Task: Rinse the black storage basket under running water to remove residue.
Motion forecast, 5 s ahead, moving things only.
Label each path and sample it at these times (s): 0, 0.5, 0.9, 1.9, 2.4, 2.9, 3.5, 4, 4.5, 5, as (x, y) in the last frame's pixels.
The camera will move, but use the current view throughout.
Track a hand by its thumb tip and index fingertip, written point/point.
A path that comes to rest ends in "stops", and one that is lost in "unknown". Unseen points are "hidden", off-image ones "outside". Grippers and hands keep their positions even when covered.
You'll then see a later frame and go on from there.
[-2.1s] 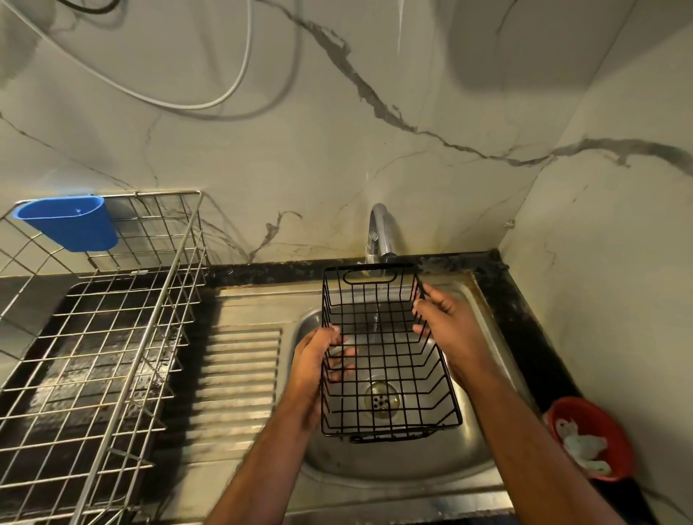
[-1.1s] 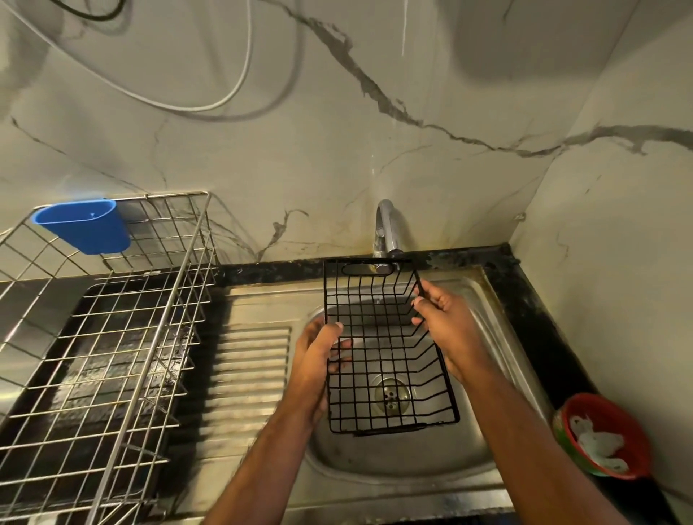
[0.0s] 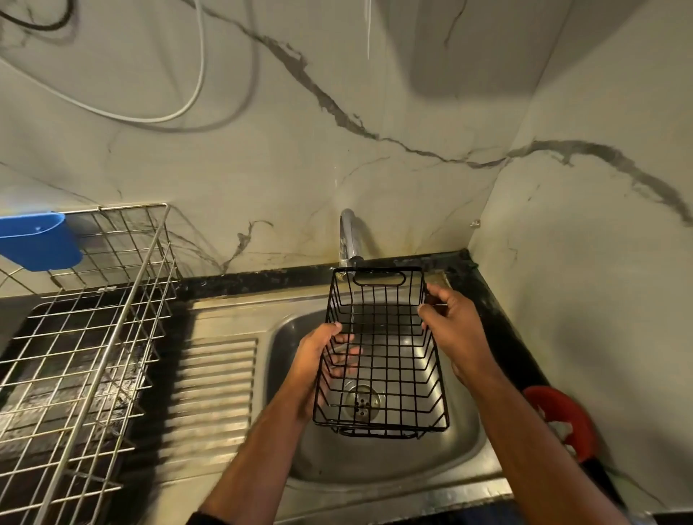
black wire storage basket: (380, 355) (381, 354) (367, 353) (349, 355) (353, 350) (345, 355) (356, 365) (353, 337) (360, 350) (358, 355)
left hand: (341, 329)/(350, 333) (344, 332)/(347, 327) (331, 330)/(334, 328) (306, 334)/(308, 328) (310, 335)/(311, 327) (301, 338)/(300, 328) (332, 350)/(316, 333) (356, 381)/(312, 313) (330, 386)/(357, 343) (333, 388)/(366, 375)
right hand: (422, 306)/(430, 281) (422, 312)/(431, 286) (407, 309)/(413, 284) (387, 299)/(388, 280) (391, 297)/(390, 276) (381, 297)/(380, 277) (400, 315)/(397, 294) (400, 321)/(397, 305) (413, 286)/(402, 305) (386, 330)/(400, 321)

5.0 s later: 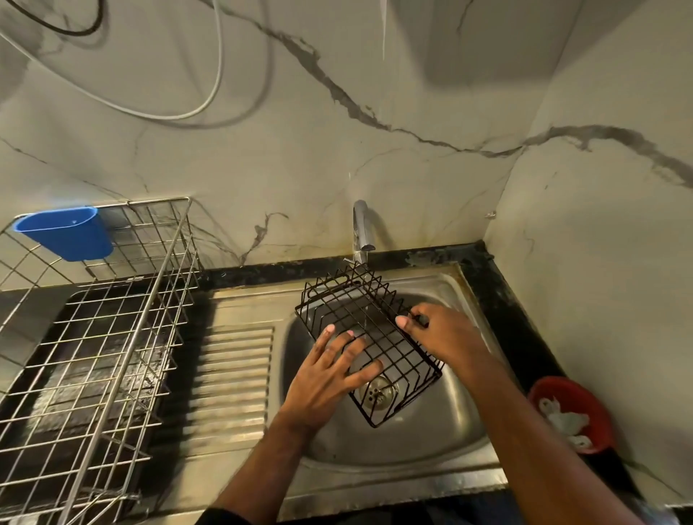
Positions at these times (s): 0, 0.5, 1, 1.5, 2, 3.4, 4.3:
black wire storage basket: (369, 341) (381, 345) (381, 342) (381, 340) (391, 333) (365, 332) (338, 322)
left hand: (345, 373)/(377, 360) (341, 376)/(327, 330) (366, 335)/(352, 344) (372, 350)/(355, 345) (378, 347)/(359, 321) (360, 368)/(335, 337) (352, 359)/(312, 338)
right hand: (397, 317)/(411, 310) (399, 316)/(410, 320) (406, 328)/(418, 340) (412, 349)/(421, 349) (419, 356)/(426, 359) (405, 342)/(410, 343) (382, 329)/(395, 311)

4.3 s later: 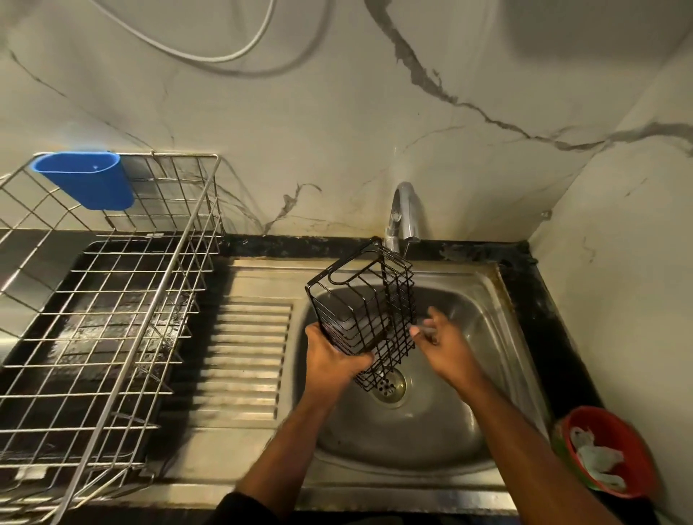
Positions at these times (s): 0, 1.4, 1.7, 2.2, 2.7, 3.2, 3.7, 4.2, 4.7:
black wire storage basket: (365, 314) (415, 322) (425, 319) (419, 317) (409, 322) (408, 317) (426, 320) (409, 324) (407, 321)
left hand: (377, 357)/(334, 327) (392, 355)/(385, 309) (396, 351)/(394, 306) (413, 327)/(396, 296) (402, 300)/(393, 294) (413, 282)/(397, 283) (375, 272)/(399, 276) (357, 278)/(381, 281) (360, 293)/(380, 280)
right hand: (411, 328)/(427, 309) (445, 288)/(445, 296) (455, 288)/(457, 297) (468, 272)/(462, 280) (446, 290)/(458, 281) (439, 292)/(463, 278) (464, 297)/(494, 277) (445, 301)/(476, 280) (444, 297)/(476, 278)

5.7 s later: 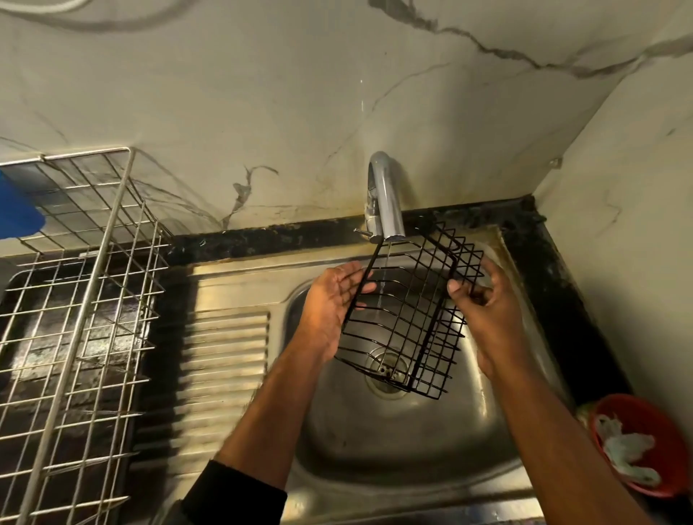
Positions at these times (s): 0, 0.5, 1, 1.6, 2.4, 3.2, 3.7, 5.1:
black wire storage basket: (410, 313) (406, 319) (422, 307) (422, 304) (417, 307) (427, 299) (422, 302) (427, 293)
left hand: (334, 272)/(359, 268) (328, 279)/(356, 274) (346, 264)/(374, 263) (345, 258)/(371, 260) (339, 263)/(367, 266) (354, 252)/(374, 257) (347, 259)/(367, 262) (354, 242)/(378, 254)
right hand: (451, 282)/(484, 256) (445, 286)/(480, 257) (462, 283)/(498, 256) (461, 281)/(497, 255) (456, 282)/(488, 254) (469, 274)/(498, 260) (462, 275)/(492, 257) (467, 265)/(501, 250)

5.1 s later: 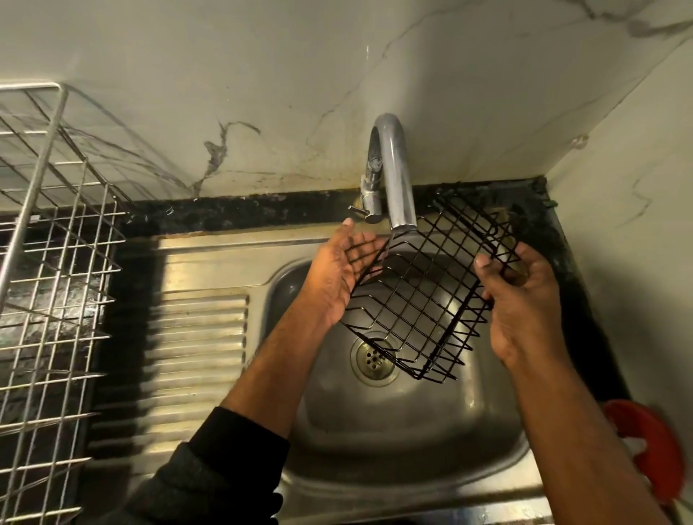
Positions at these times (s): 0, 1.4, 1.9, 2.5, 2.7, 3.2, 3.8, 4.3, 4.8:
black wire storage basket: (429, 286) (375, 406) (386, 359) (379, 333) (390, 328) (394, 322) (387, 326) (403, 334) (410, 351)
left hand: (349, 223)/(376, 237) (410, 406)/(385, 412) (414, 442)/(403, 438) (383, 394)/(387, 382) (389, 381)/(397, 371) (385, 384)/(401, 374) (368, 402)/(383, 392) (379, 409)/(394, 403) (392, 426)/(399, 418)
right hand: (478, 258)/(515, 240) (496, 338)/(481, 306) (493, 342)/(489, 338) (479, 317)/(483, 312) (470, 293)/(479, 265) (419, 247)/(415, 236) (419, 265)/(409, 244) (438, 273)/(432, 247) (457, 287)/(446, 259)

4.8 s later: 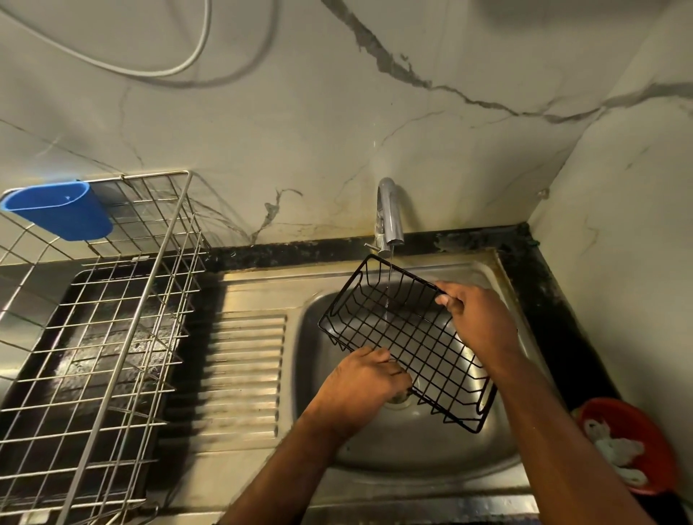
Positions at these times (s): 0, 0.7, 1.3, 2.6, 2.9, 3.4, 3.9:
black wire storage basket: (409, 342) (412, 345) (400, 337) (374, 336) (373, 334) (371, 345) (370, 354)
left hand: (394, 394)/(402, 395) (384, 381)/(392, 368) (367, 351)/(363, 345) (331, 319)/(339, 329) (330, 314)/(339, 328) (324, 324)/(331, 336) (310, 367)/(303, 326)
right hand: (444, 294)/(435, 274) (462, 310)/(453, 296) (452, 331)/(450, 305) (363, 241)/(358, 247) (392, 244)/(379, 244) (412, 292)/(396, 295) (412, 352)/(411, 359)

